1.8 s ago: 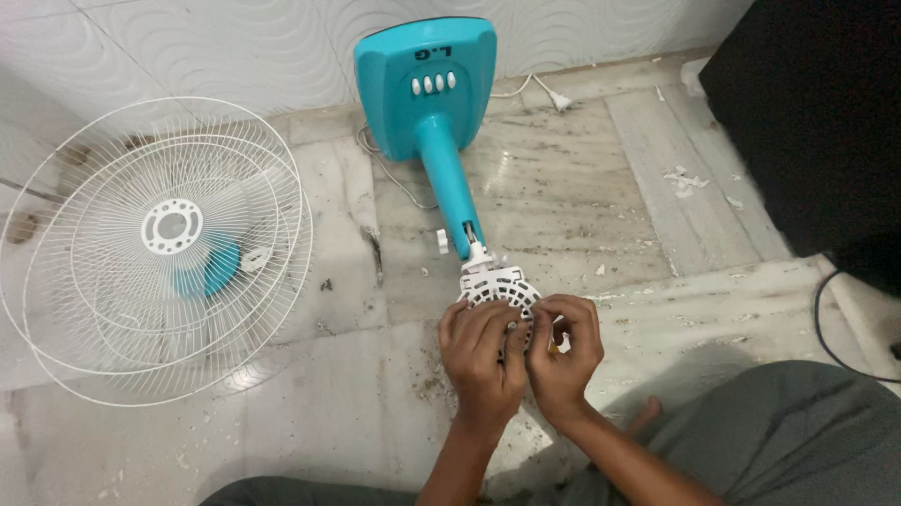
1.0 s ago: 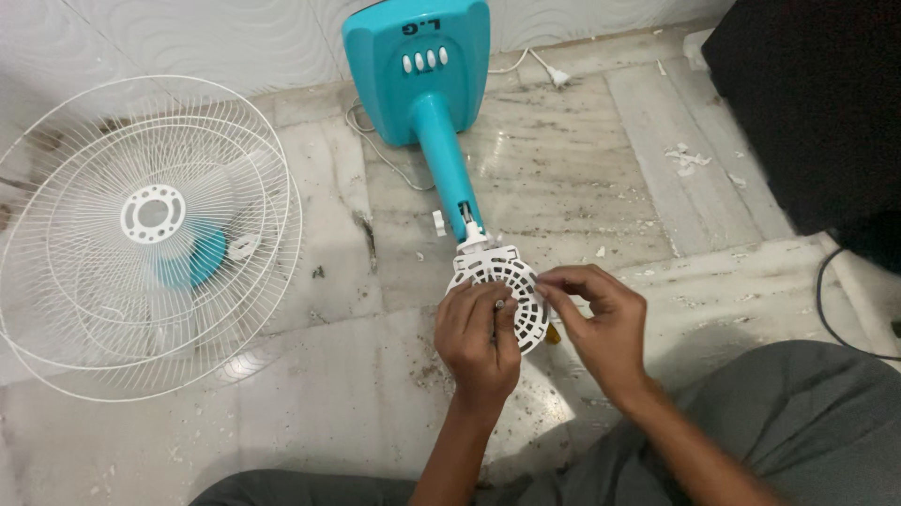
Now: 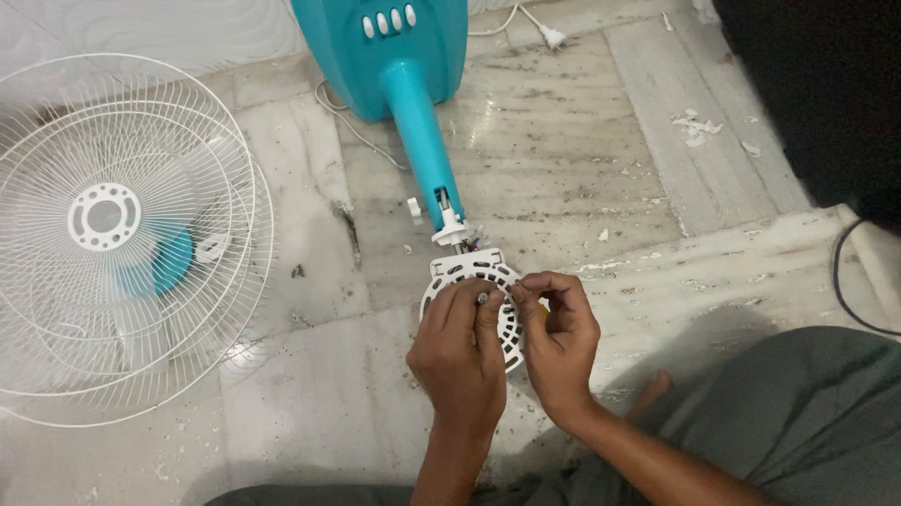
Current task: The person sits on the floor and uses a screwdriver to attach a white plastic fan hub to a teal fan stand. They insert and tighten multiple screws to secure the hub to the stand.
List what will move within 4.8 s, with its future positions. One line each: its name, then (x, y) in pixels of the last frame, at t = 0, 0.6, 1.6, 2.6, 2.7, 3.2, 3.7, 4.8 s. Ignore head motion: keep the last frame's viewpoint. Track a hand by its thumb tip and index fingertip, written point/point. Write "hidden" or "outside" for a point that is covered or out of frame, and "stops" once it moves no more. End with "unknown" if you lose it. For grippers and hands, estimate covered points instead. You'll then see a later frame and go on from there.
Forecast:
small metal screw: (511, 288) (507, 291) (502, 297) (500, 298) (498, 298) (513, 305) (498, 313) hidden
right hand: (517, 294)/(527, 285) (514, 295)/(523, 286) (513, 297)/(517, 287) (510, 300)/(514, 287) (510, 301)/(513, 288) (528, 307)/(523, 292) (518, 321)/(506, 301) (530, 339)/(502, 316)

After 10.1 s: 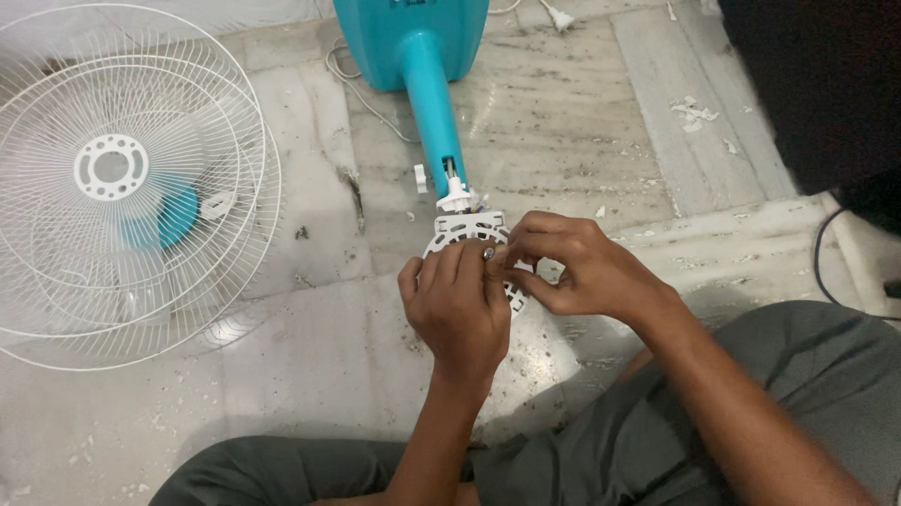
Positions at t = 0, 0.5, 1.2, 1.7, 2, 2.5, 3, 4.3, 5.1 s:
yellow-handled screwdriver: hidden (543, 283) (543, 283) (543, 283) (543, 283) (573, 238) (538, 269) (516, 269) (509, 260)
left hand: (499, 246)/(490, 250) (495, 244)/(486, 248) (493, 246)/(487, 249) (492, 247)/(483, 250) (491, 250)/(479, 254) (481, 247)/(473, 256) (479, 247)/(468, 253) stops
right hand: (518, 277)/(503, 259) (516, 279)/(501, 259) (508, 279)/(503, 261) (511, 278)/(505, 252) (535, 265)/(556, 250) (563, 242)/(568, 238) (571, 270)/(550, 257) (561, 264)/(534, 255) (537, 250)/(517, 237)

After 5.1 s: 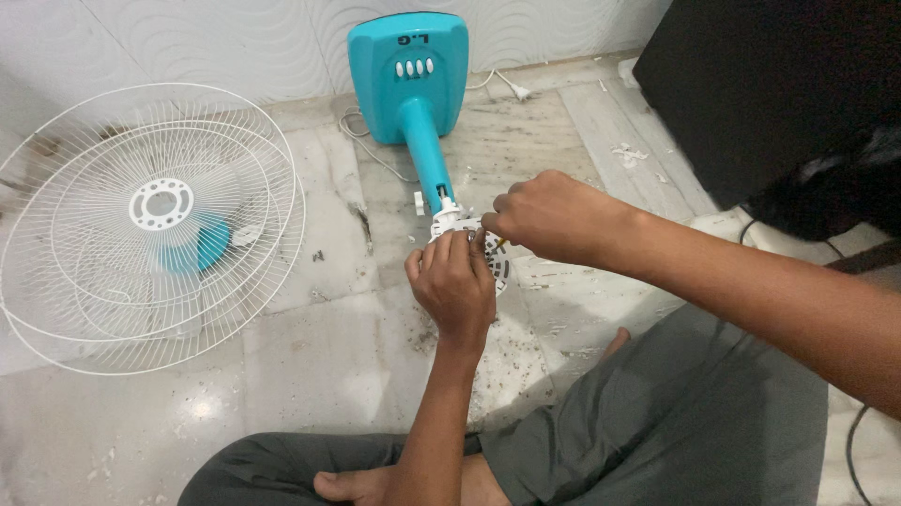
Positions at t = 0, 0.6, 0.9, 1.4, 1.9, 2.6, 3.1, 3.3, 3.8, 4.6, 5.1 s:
right hand: (521, 234)/(506, 225) (511, 231)/(510, 221) (506, 241)/(526, 227) (511, 243)/(521, 226) (513, 235)/(506, 226) (513, 236)/(510, 226) (521, 245)/(528, 228) (527, 231)/(502, 221) (501, 243)/(524, 228) (517, 242)/(520, 232) (514, 247)/(521, 235)

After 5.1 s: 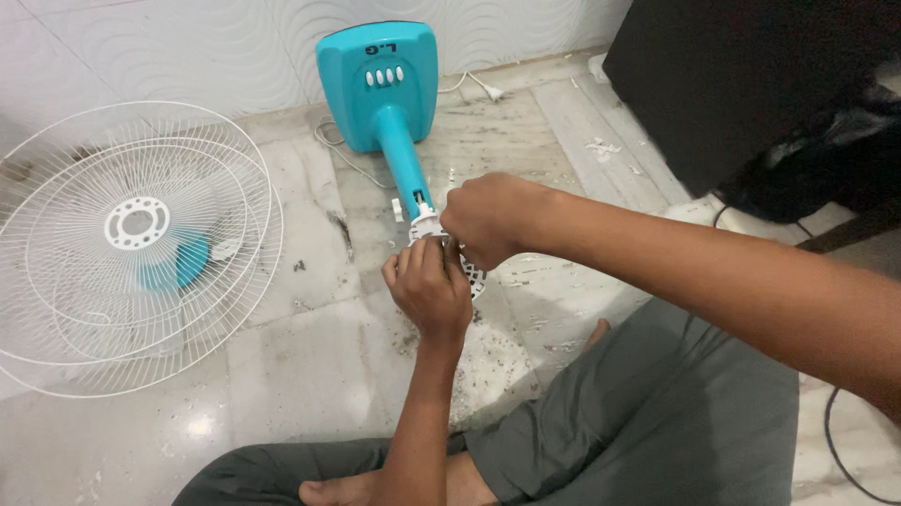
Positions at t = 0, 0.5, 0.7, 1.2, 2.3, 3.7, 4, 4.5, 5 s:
left hand: (451, 241)/(446, 247) (456, 246)/(448, 242) (454, 246)/(445, 241) (423, 250)/(415, 231) stops
right hand: (482, 248)/(489, 236) (486, 233)/(479, 239) (488, 236)/(486, 237) (501, 236)/(503, 230) (488, 257)/(521, 255) (521, 245)/(511, 234) (508, 259)/(507, 248) (483, 251)/(507, 256) (493, 258)/(515, 251)

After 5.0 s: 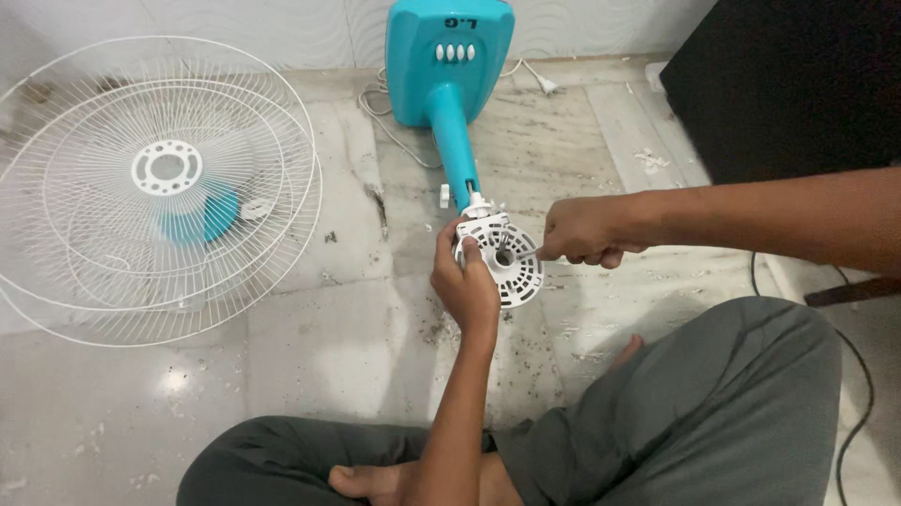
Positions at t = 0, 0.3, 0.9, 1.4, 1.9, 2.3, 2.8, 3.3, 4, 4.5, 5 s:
right hand: (543, 257)/(569, 254) (564, 257)/(552, 241) (564, 246)/(559, 234) (542, 253)/(568, 252) (538, 242)/(562, 263) (546, 261)/(561, 254) (551, 233)/(557, 230) (564, 248)/(571, 244) (539, 251)/(560, 259) (559, 266)/(559, 248) (556, 255)/(552, 249)

